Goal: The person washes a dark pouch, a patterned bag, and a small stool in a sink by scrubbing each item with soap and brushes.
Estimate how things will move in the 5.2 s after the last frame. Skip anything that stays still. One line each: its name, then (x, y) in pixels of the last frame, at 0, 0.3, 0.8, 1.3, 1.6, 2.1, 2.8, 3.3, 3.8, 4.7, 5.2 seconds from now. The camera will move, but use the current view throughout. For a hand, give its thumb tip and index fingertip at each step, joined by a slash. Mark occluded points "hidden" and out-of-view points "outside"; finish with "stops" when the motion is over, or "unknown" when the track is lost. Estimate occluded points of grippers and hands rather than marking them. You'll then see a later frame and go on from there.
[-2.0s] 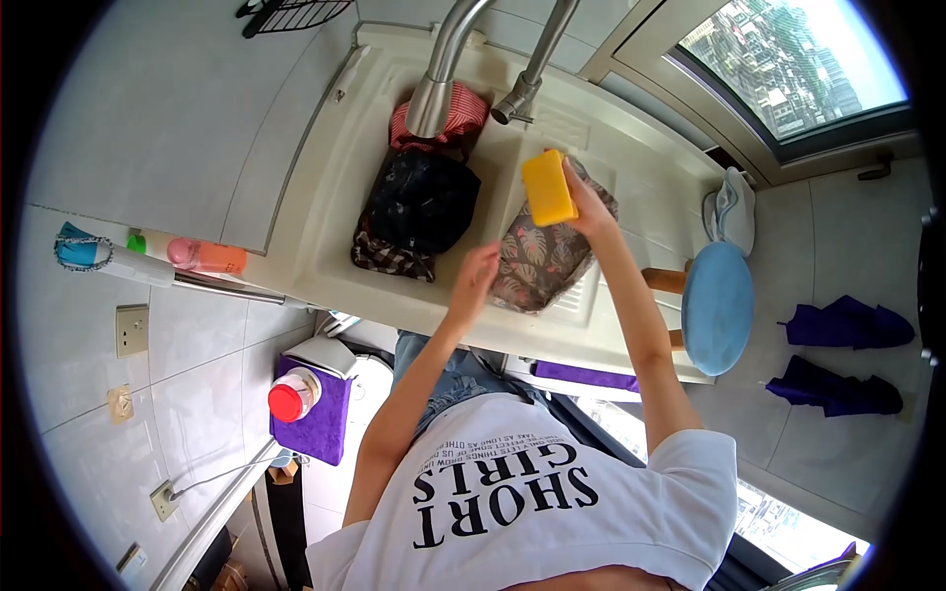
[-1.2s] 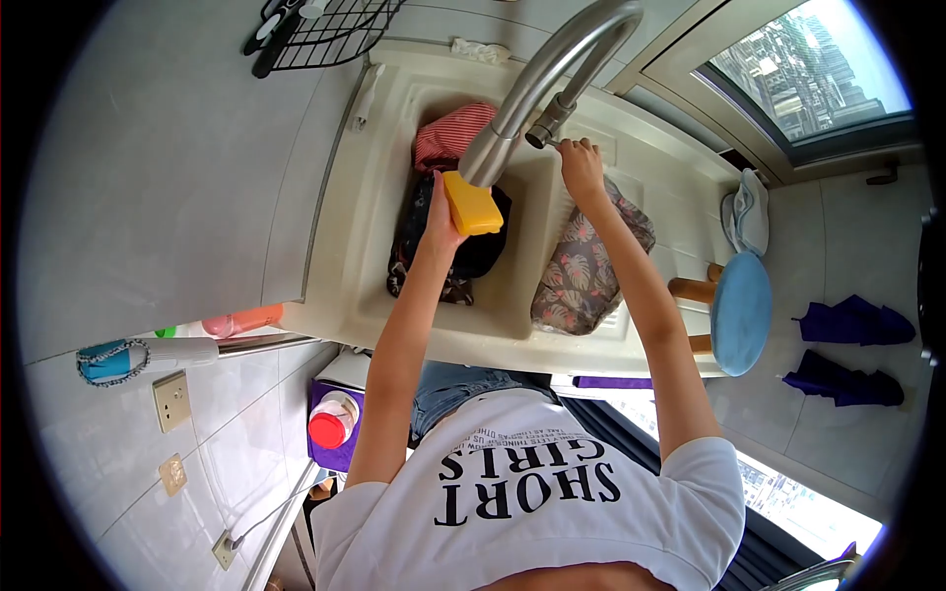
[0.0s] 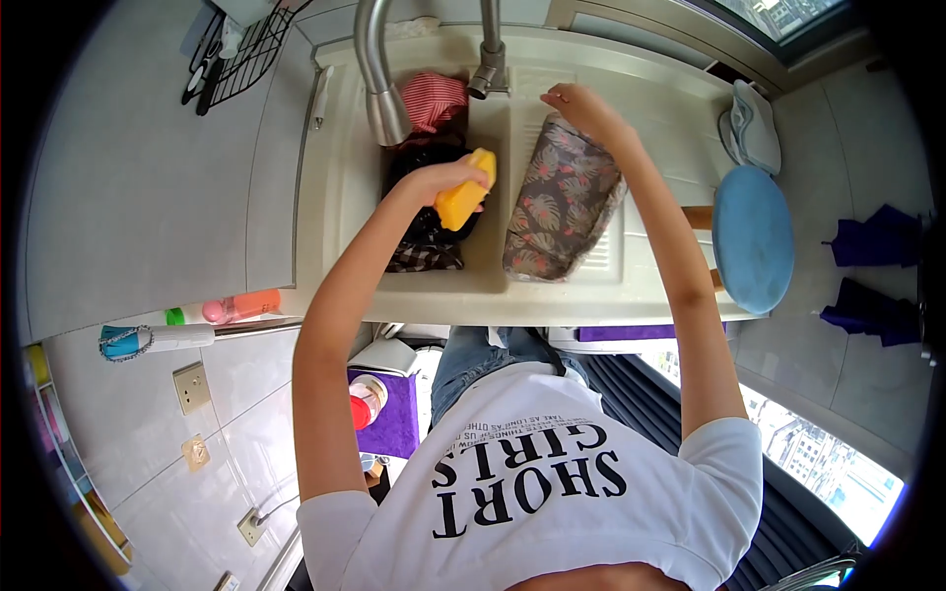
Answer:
yellow soap bar: (466, 189) (559, 154) (706, 172) (745, 250) (749, 236) (754, 166) (737, 207) (494, 41) outside outside outside
left hand: (488, 186)/(486, 172) (609, 171)/(603, 150) (764, 223)/(746, 174) (762, 287)/(786, 283) (768, 269)/(790, 264) (781, 204)/(793, 190) (764, 237)/(772, 200) outside/(576, 5) outside outside (276, 35)/(287, 35)
right hand: (543, 96)/(551, 97) (639, 127)/(635, 126) (662, 274)/(650, 262) (777, 302)/(783, 289) (769, 277)/(766, 272) (773, 268)/(769, 262) (770, 263)/(766, 257) (766, 262)/(762, 254) (763, 266)/(760, 259) (764, 273)/(760, 268) (746, 276)/(760, 277)

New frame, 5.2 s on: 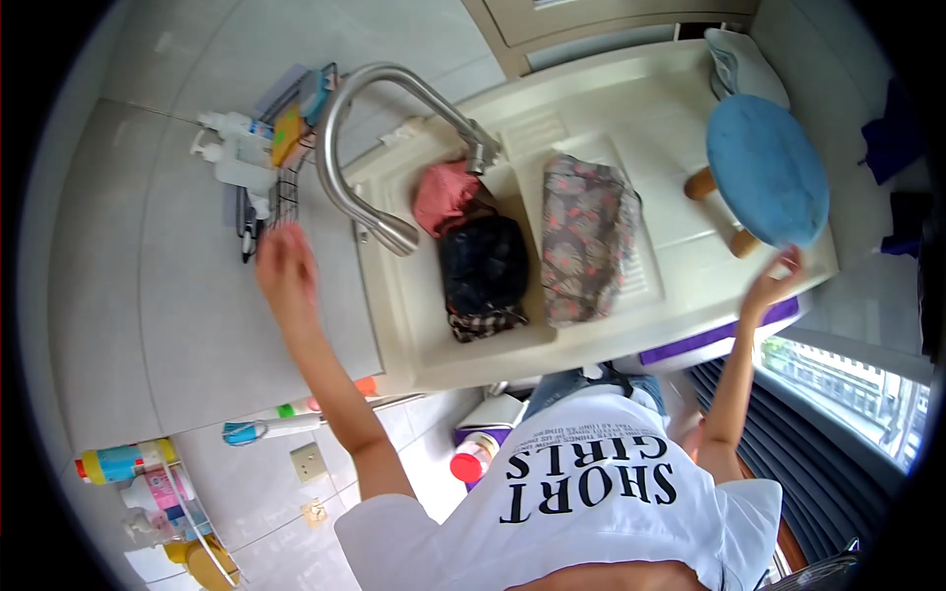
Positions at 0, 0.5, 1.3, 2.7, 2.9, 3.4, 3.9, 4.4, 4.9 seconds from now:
gray leaf-patterned bag: (585, 239) (577, 230) (472, 320) (557, 237) (558, 246) (545, 245) (543, 255) (542, 256) (544, 265)
white scrub brush with green handle: hidden hidden hidden (579, 264) (558, 193) (579, 244) (526, 198) (561, 263) (533, 222)
left hand: (276, 232)/(285, 225) (581, 276)/(563, 265) (446, 353)/(443, 342) (552, 265)/(555, 258) (555, 266)/(553, 257) (530, 267)/(512, 252) (575, 313)/(567, 292) (577, 316)/(572, 299) (576, 305)/(569, 312)
right hand: (778, 249)/(794, 244) (604, 224)/(597, 208) (478, 266)/(483, 256) (589, 263)/(564, 262) (567, 197)/(534, 189) (599, 248)/(562, 242) (545, 213)/(516, 209) (570, 257)/(545, 248) (547, 221)/(520, 218)

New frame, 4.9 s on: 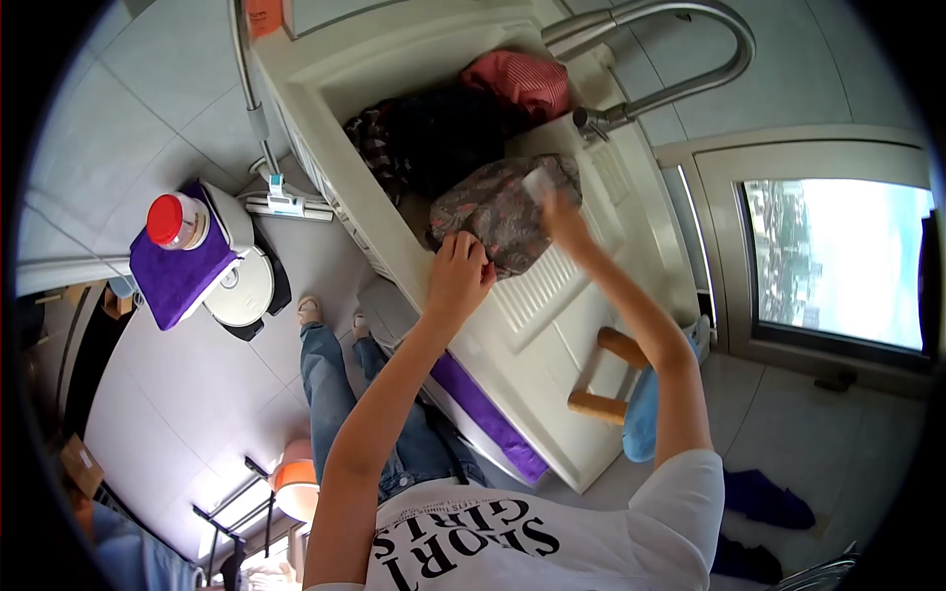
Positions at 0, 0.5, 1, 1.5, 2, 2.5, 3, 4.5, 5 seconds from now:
white scrub brush with green handle: (542, 188) (544, 174) (503, 232) (567, 199) (480, 231) (554, 172) (513, 248) (516, 279) (487, 239)
left hand: (487, 266)/(479, 261) (485, 274)/(482, 267) (484, 270)/(480, 266) (485, 268)/(477, 268) (485, 269)/(478, 266) (480, 274)/(480, 270) (478, 284)/(479, 278) (477, 279)/(478, 274) (477, 275)/(476, 271)
right hand: (545, 203)/(546, 174) (527, 209)/(526, 180) (524, 237)/(516, 215) (572, 218)/(569, 193) (511, 233)/(496, 209) (544, 198)/(544, 175) (525, 278)/(513, 244) (533, 288)/(512, 272) (508, 239)/(507, 213)

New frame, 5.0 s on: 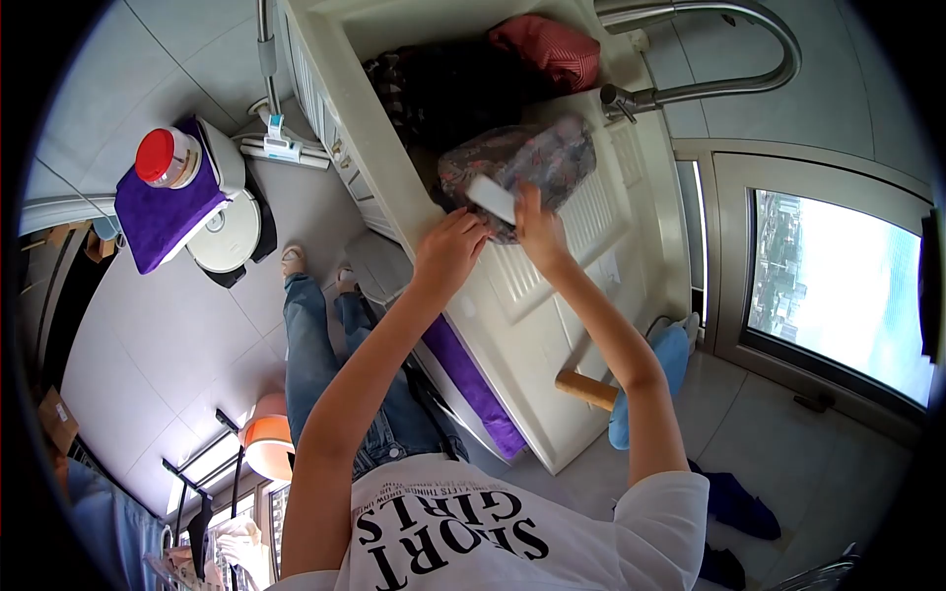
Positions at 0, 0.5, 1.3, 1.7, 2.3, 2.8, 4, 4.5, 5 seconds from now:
gray leaf-patterned bag: (517, 173) (511, 176) (528, 166) (537, 167) (542, 164) (546, 183) (566, 213) stops
white scrub brush with green handle: (498, 201) (545, 169) (514, 195) (577, 138) (459, 170) (481, 163) (537, 247) (582, 225) (588, 219)
left hand: (485, 237)/(485, 232) (483, 236)/(484, 231) (483, 238)/(491, 232) (484, 229)/(490, 221) (473, 165)/(472, 173) (514, 167)/(510, 146) (531, 258)/(560, 262) (579, 239)/(595, 230) (581, 234)/(599, 227)
right hand: (521, 204)/(523, 177) (546, 199)/(546, 171) (523, 230)/(510, 198) (567, 168)/(583, 138) (509, 172)/(522, 183) (573, 231)/(567, 229) (557, 287)/(561, 285) (565, 282)/(565, 287) (511, 252)/(530, 276)

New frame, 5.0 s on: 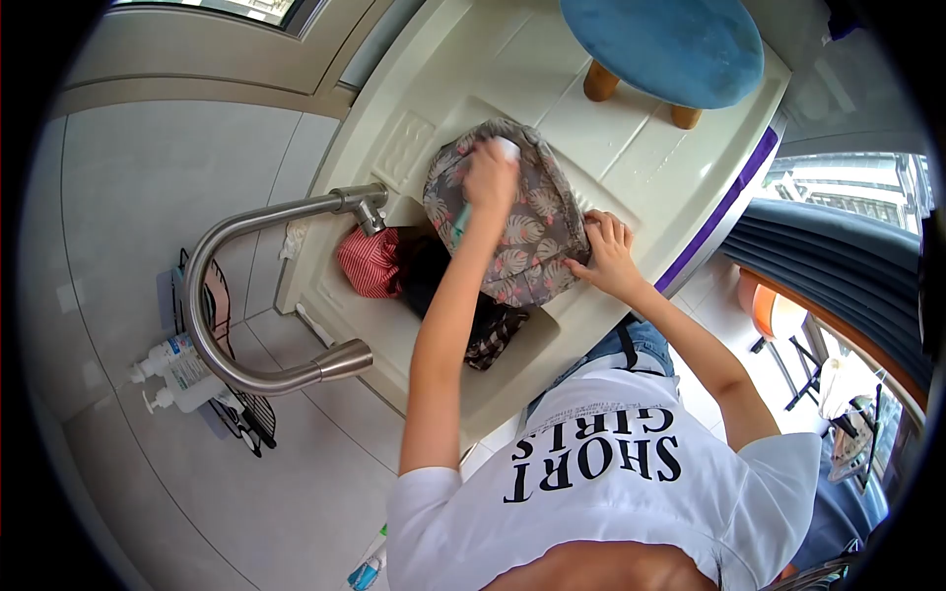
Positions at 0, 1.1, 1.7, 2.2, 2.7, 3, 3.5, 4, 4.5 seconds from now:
gray leaf-patterned bag: (507, 213) (501, 211) (488, 226) (491, 228) (476, 216) (471, 215) (472, 217) (463, 221) (464, 216)
white scrub brush with green handle: (495, 167) (559, 274) (570, 255) (596, 250) (538, 218) (510, 217) (501, 186) (516, 163) (534, 164)
left hand: (514, 162)/(495, 150) (582, 261)/(561, 254) (537, 256)/(539, 236) (570, 252)/(548, 249) (486, 207)/(519, 199) (486, 201)/(506, 182) (526, 199)/(516, 193) (547, 258)/(525, 241) (547, 253)/(531, 236)
right hand: (570, 265)/(585, 230) (577, 219)/(579, 219) (556, 275)/(560, 247) (591, 250)/(593, 209) (552, 234)/(530, 204) (523, 233)/(503, 199) (527, 198)/(492, 167) (539, 177)/(507, 147) (546, 175)/(520, 151)

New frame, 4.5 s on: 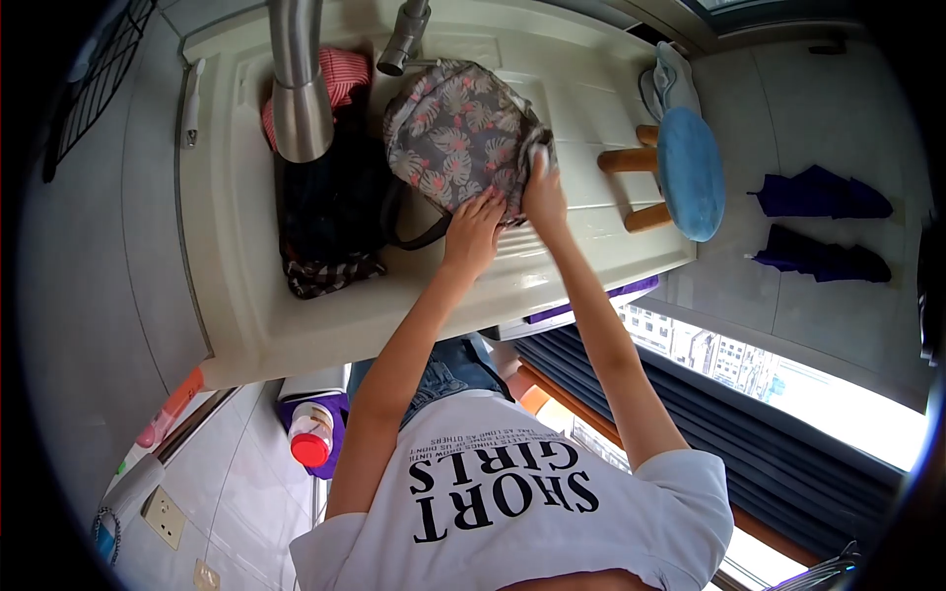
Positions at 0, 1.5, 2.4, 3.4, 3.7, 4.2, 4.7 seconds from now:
gray leaf-patterned bag: (466, 140) (543, 169) (454, 200) (478, 203) (493, 212) (481, 152) (487, 167)
white scrub brush with green handle: (540, 163) (488, 167) (548, 222) (561, 187) (553, 119) (558, 178) (525, 132)
left hand: (500, 226)/(503, 203) (553, 262)/(564, 243) (505, 208)/(488, 172) (480, 162)/(486, 155) (471, 144)/(475, 149) (457, 121)/(447, 116) (456, 54)/(454, 82)
right hand: (536, 176)/(544, 146) (502, 177)/(492, 153) (545, 231)/(554, 199) (560, 196)/(565, 176) (550, 142)/(559, 109) (552, 183)/(559, 151) (514, 164)/(538, 111)

